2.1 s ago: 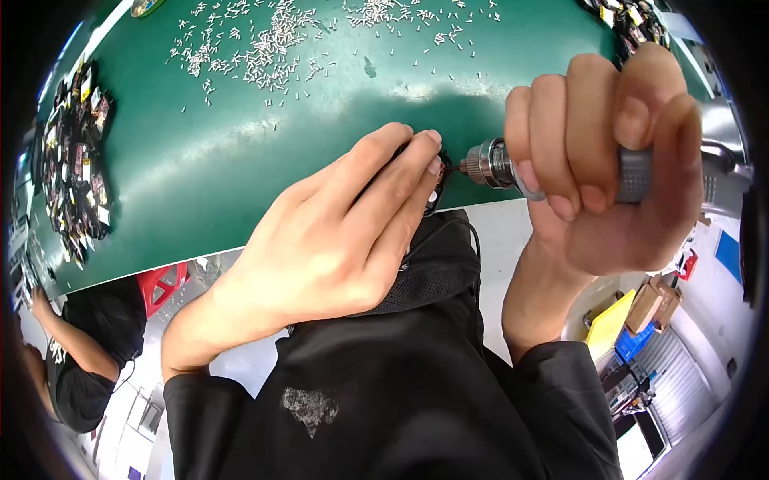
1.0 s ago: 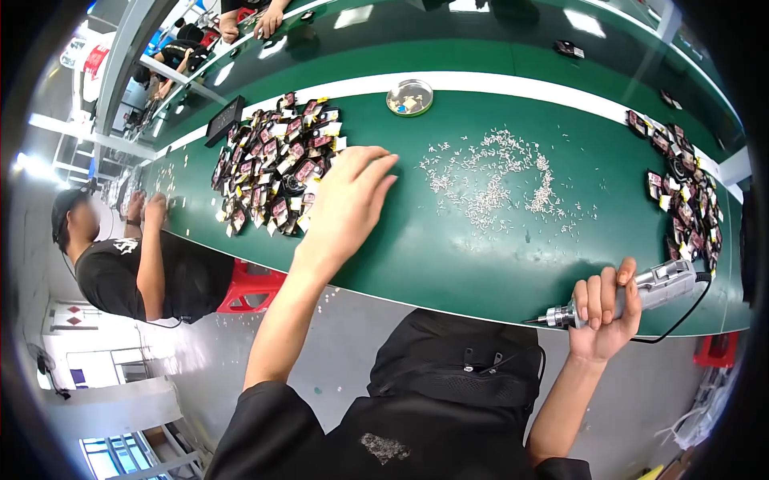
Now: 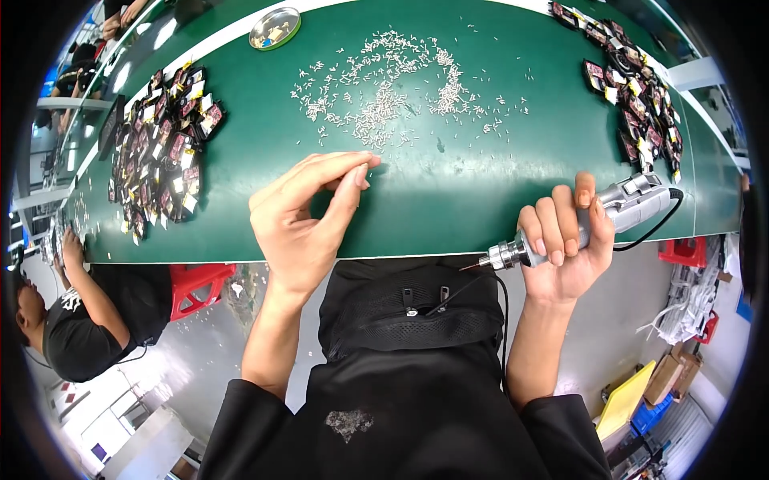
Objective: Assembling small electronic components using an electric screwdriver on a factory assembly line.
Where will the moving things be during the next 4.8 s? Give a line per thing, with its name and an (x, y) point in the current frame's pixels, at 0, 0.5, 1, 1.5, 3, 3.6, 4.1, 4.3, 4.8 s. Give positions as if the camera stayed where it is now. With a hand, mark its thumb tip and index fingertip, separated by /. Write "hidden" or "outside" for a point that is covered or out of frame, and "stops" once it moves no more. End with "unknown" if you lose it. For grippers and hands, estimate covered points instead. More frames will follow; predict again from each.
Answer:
silver electric screwdriver: (589, 222) (596, 260) (592, 259) (618, 218) (592, 244) (555, 255) (619, 215) (612, 208) (606, 190)
small black component with pink label: outside outside outside outside (476, 203) (483, 217) stops
tiny silver screw: (375, 162) (447, 260) (458, 257) (477, 231) (462, 284) (479, 248) (493, 214) (489, 211) hidden
left hand: (350, 169)/(362, 159) (426, 246)/(435, 250) (451, 253)/(445, 251) (390, 158)/(394, 151) (438, 224)/(466, 190) (446, 247)/(463, 211) (440, 247)/(469, 213) (440, 246)/(470, 213) (443, 243)/(475, 208)
right hand: (601, 200)/(588, 203) (681, 236)/(668, 231) (665, 242)/(648, 232) (631, 195)/(617, 196) (602, 231)/(590, 234) (533, 246)/(524, 241) (674, 194)/(638, 188) (660, 182)/(624, 181) (608, 162)/(577, 175)

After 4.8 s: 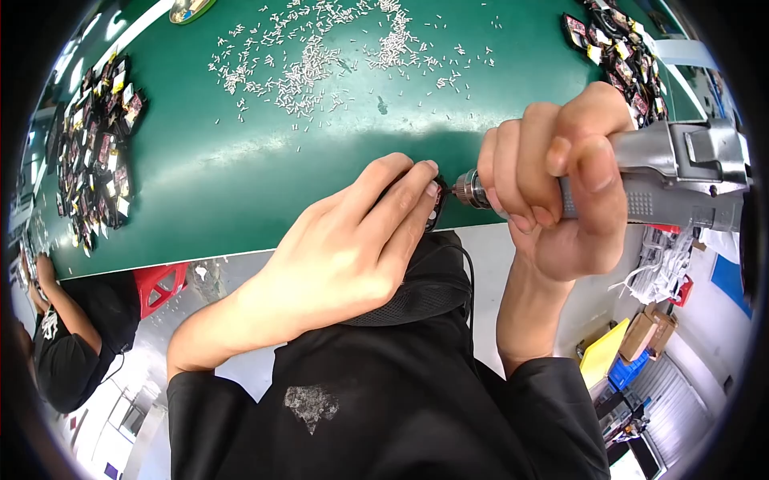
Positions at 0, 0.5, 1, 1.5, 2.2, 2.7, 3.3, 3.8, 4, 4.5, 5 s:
silver electric screwdriver: (607, 182) (614, 222) (567, 179) (562, 185) (590, 267) (593, 239) (572, 181) (571, 178) (579, 204) (517, 257) (507, 257)
small black component with pink label: (433, 202) (248, 215) hidden hidden hidden hidden hidden hidden hidden hidden hidden
small black component with pink label: hidden hidden hidden hidden hidden hidden hidden hidden outside (420, 211) (419, 211)
tiny silver screw: hidden hidden hidden hidden (384, 264) (410, 245) (406, 211) (409, 208) (434, 236) (368, 315) (395, 264)
left hand: (392, 226)/(428, 185) (277, 220)/(279, 170) (133, 119)/(123, 98) (212, 132)/(210, 120) (373, 256)/(379, 261) (396, 230)/(397, 233) outside outside (357, 46)/(413, 1) (379, 213)/(412, 182) (379, 229)/(406, 192)
right hand: (613, 145)/(566, 156) (667, 229)/(635, 201) (580, 150)/(563, 155) (581, 158)/(565, 166) (694, 244)/(676, 244) (677, 218)/(657, 210) (581, 154)/(567, 158) (570, 159)/(557, 161) (583, 182)/(571, 185) (508, 243)/(499, 246) (494, 238)/(482, 237)

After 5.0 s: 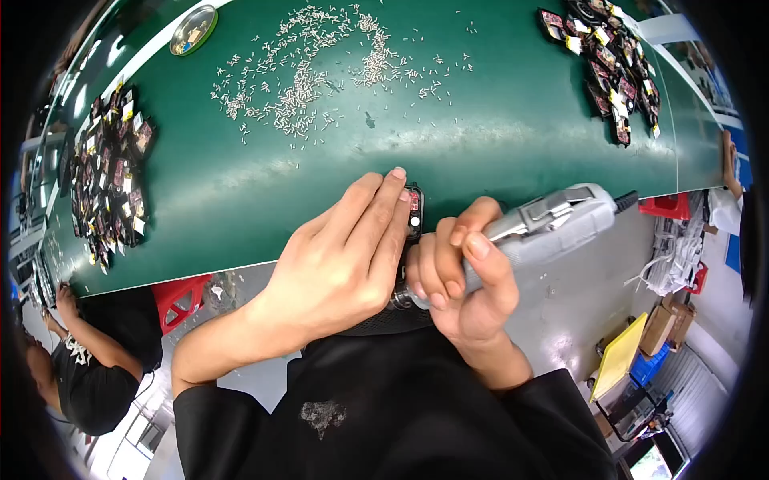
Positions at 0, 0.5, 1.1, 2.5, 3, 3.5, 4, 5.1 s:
silver electric screwdriver: (499, 250) (562, 190) (543, 194) (546, 193) (552, 187) (540, 173) (642, 367) (640, 421)
tiny silver screw: (388, 261) (411, 204) (406, 207) hidden hidden hidden hidden hidden
left hand: (378, 233)/(400, 195) (376, 246)/(397, 204) (380, 244)/(398, 202) (205, 108)/(201, 89) (214, 97)/(208, 91) (234, 112)/(227, 108) (238, 317)/(222, 317) unknown
right hand: (484, 231)/(473, 231) (638, 160)/(586, 153) (623, 157)/(571, 170) (549, 162)/(536, 169) (541, 165)/(528, 171) (523, 146)/(513, 153) (679, 376)/(725, 305) unknown

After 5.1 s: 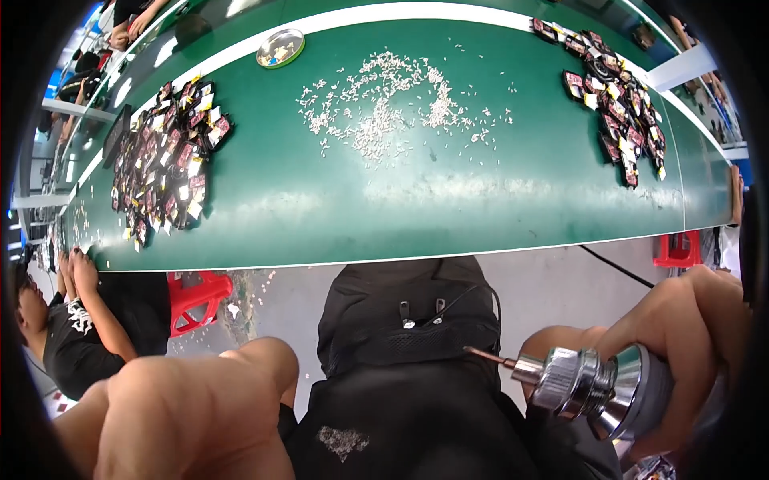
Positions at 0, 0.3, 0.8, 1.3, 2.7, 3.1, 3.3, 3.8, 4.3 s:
silver electric screwdriver: (655, 390) (628, 279) (601, 231) (597, 236) (566, 218) (568, 221) (562, 249) (559, 266) (555, 266)
small black component with pink label: outside outside hidden hidden outside (419, 106) (445, 175) (448, 181) (451, 184)
tiny silver screw: hidden hidden (449, 249) (460, 245) (443, 252) (449, 261) (444, 295) (441, 314) (441, 315)

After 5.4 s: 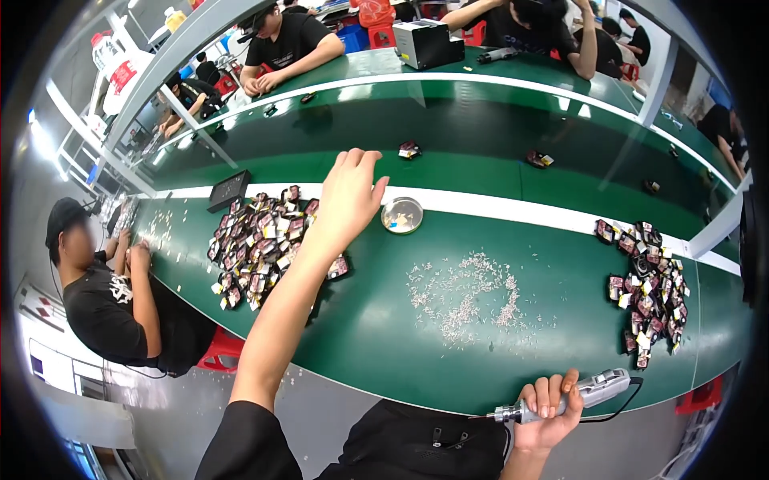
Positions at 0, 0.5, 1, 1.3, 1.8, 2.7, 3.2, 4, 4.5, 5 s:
silver electric screwdriver: (565, 398) (564, 406) (541, 428) (527, 430) (556, 428) (559, 393) (571, 394) (578, 397) (578, 402) (571, 419)
small black component with pink label: (408, 150) (455, 214) (489, 390) (495, 392) (494, 400) (495, 402) (496, 397) hidden hidden hidden
tiny silver screw: hidden (471, 423) (450, 442) hidden hidden hidden hidden hidden hidden hidden
left hand: (376, 180)/(371, 158) (450, 233)/(455, 204) (471, 401)/(492, 380) (472, 401)/(491, 382) (462, 417)/(488, 392) (461, 417)/(483, 395) (469, 414)/(490, 394) (392, 276)/(397, 265) (398, 296)/(394, 296) (468, 407)/(468, 421)
right hand: (578, 384)/(569, 389) (576, 395)/(564, 401) (538, 427)/(530, 430) (508, 425)/(506, 424) (567, 424)/(555, 426) (589, 389)/(572, 395) (543, 403)/(549, 398) (589, 383)/(577, 389) (589, 389)/(578, 394) (618, 404)/(603, 409)

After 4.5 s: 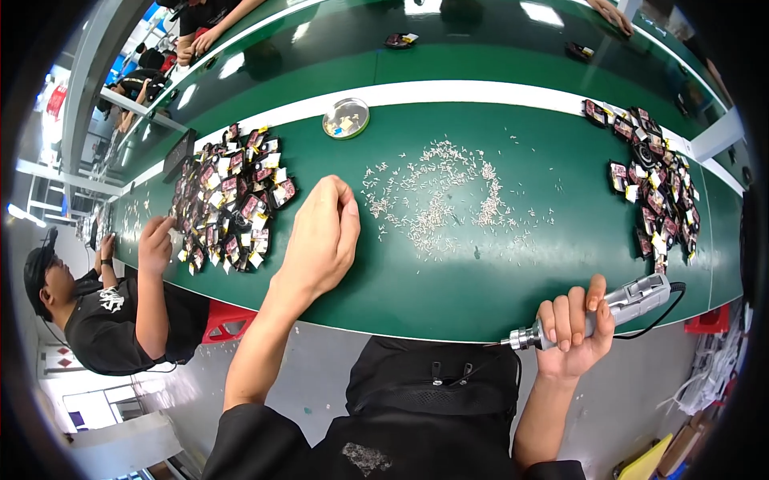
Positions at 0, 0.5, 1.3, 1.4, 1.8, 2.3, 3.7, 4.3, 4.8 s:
silver electric screwdriver: (595, 316) (592, 343) (605, 320) (600, 313) (583, 313) (586, 313) (555, 350) (577, 323) (563, 315)
small black component with pink label: (400, 40) (400, 40) (400, 40) (400, 40) (363, 46) (467, 165) (492, 316) stops
tiny silver screw: hidden (461, 343) (475, 321) (476, 320) (467, 329) (474, 333) hidden hidden hidden
left hand: (351, 204)/(347, 204) (455, 331)/(460, 349) (420, 243)/(423, 246) (382, 157)/(377, 170) (372, 55)/(348, 43) (434, 182)/(468, 148) (460, 339)/(482, 312) (455, 350)/(477, 319) (466, 342)/(482, 311)
right hand: (607, 298)/(594, 304) (653, 322)/(635, 329) (641, 296)/(625, 300) (622, 291)/(608, 296) (591, 291)/(581, 297) (595, 299)/(582, 303) (553, 344)/(544, 342) (630, 303)/(599, 306) (568, 310)/(560, 312)

